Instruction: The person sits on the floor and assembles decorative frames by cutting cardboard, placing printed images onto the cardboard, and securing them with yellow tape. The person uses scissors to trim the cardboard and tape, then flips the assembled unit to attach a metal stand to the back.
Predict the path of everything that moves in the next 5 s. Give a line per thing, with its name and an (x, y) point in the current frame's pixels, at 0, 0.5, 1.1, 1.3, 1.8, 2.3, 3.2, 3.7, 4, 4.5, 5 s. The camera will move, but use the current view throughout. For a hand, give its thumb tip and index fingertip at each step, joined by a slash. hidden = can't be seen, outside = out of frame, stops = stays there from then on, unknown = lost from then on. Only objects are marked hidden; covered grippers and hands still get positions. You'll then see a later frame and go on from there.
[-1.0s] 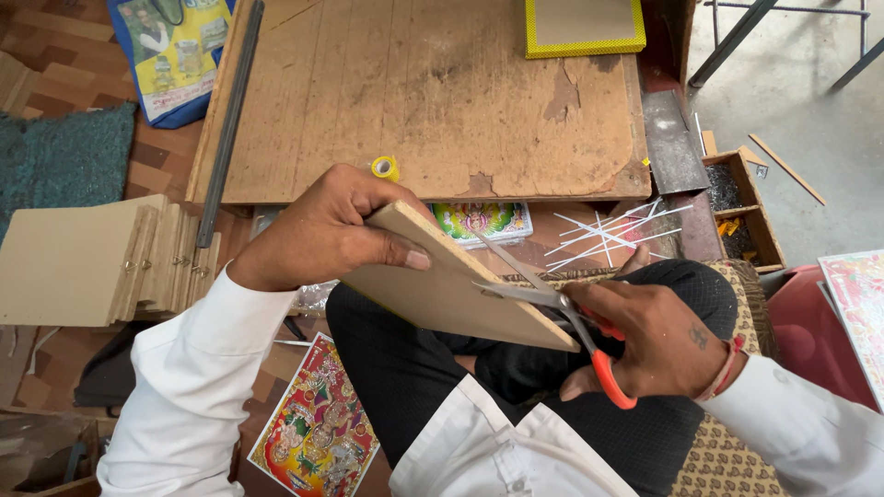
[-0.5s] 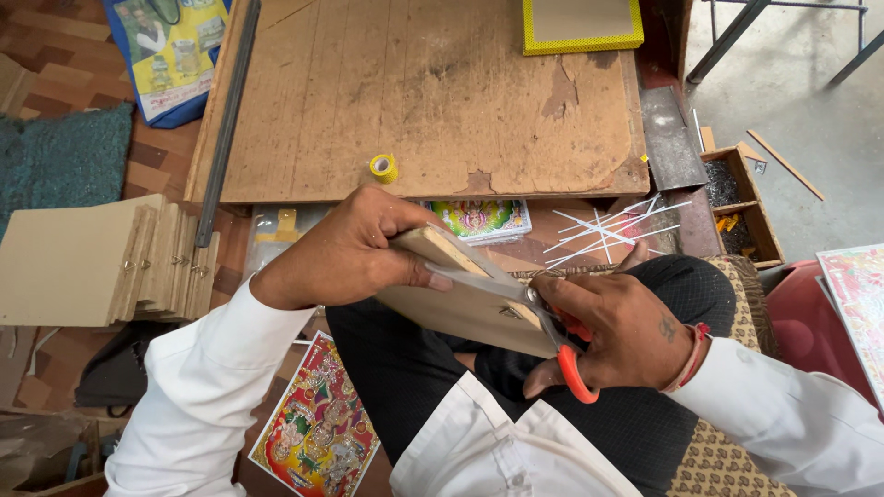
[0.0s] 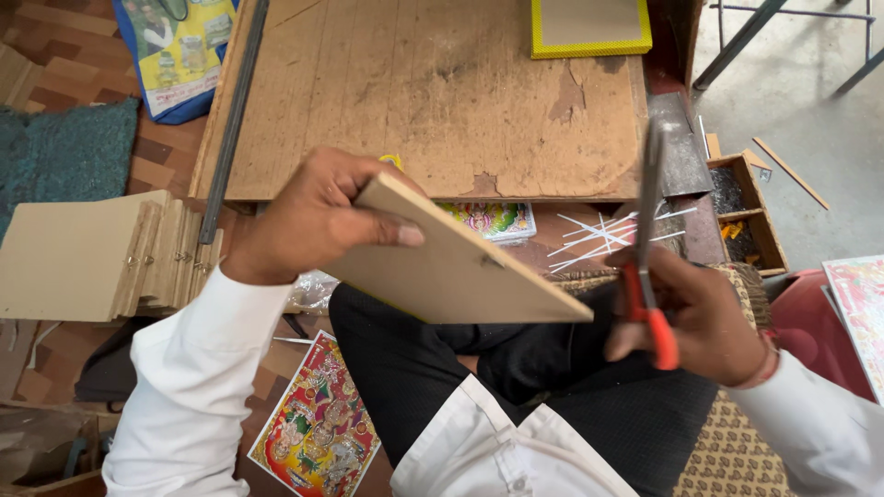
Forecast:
beige cardboard panel with metal hook: (445, 265) (439, 256) (422, 266) (425, 269) (402, 255) (395, 281) (402, 285) (417, 294) (409, 291) stops
orange-handled scissors: (645, 262) (626, 319) (603, 295) (589, 303) (591, 303) (542, 314) (516, 309) (502, 306) (509, 294) (510, 308) (510, 311)
left hand: (415, 240)/(426, 216) (402, 221)/(408, 200) (371, 240)/(384, 207) (372, 240)/(384, 209) (342, 222)/(349, 188) (340, 256)/(357, 224) (350, 262)/(363, 231) (372, 280)/(387, 246) (366, 273)/(380, 241) (360, 269)/(374, 239) (358, 276)/(374, 242)
right hand: (613, 354)/(614, 270) (632, 419)/(611, 301) (604, 399)/(588, 276) (596, 411)/(572, 285) (600, 407)/(576, 284) (562, 411)/(536, 293) (530, 409)/(514, 289) (510, 398)/(499, 294) (516, 393)/(508, 290) (527, 397)/(508, 291) (520, 399)/(509, 305)

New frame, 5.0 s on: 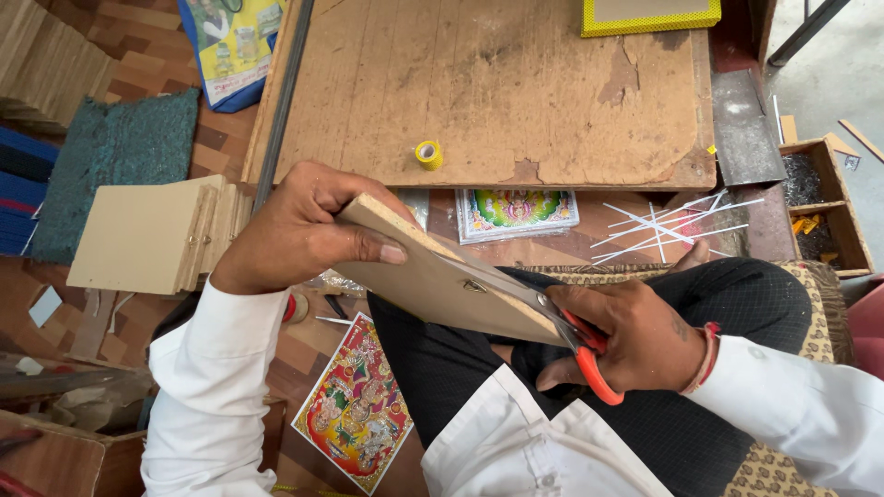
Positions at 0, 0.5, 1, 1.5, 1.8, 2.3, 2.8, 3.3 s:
beige cardboard panel with metal hook: (442, 279) (449, 288) (449, 286) (455, 291) (455, 293) (453, 288) (470, 198) (578, 175)
orange-handled scissors: (546, 304) (528, 301) (532, 293) (511, 276) (510, 277) (574, 253) (827, 439) outside
left hand: (392, 262)/(409, 228) (399, 268)/(419, 238) (408, 270)/(421, 243) (430, 285)/(452, 252) (435, 287)/(457, 244) (422, 274)/(443, 250) (418, 184)/(424, 150) (522, 171)/(522, 140)
right hand: (553, 394)/(545, 296) (535, 399)/(530, 287) (524, 373)/(533, 289) (510, 374)/(514, 264) (512, 368)/(513, 262) (555, 353)/(552, 257) (806, 472)/(836, 444) (747, 339)/(689, 296)

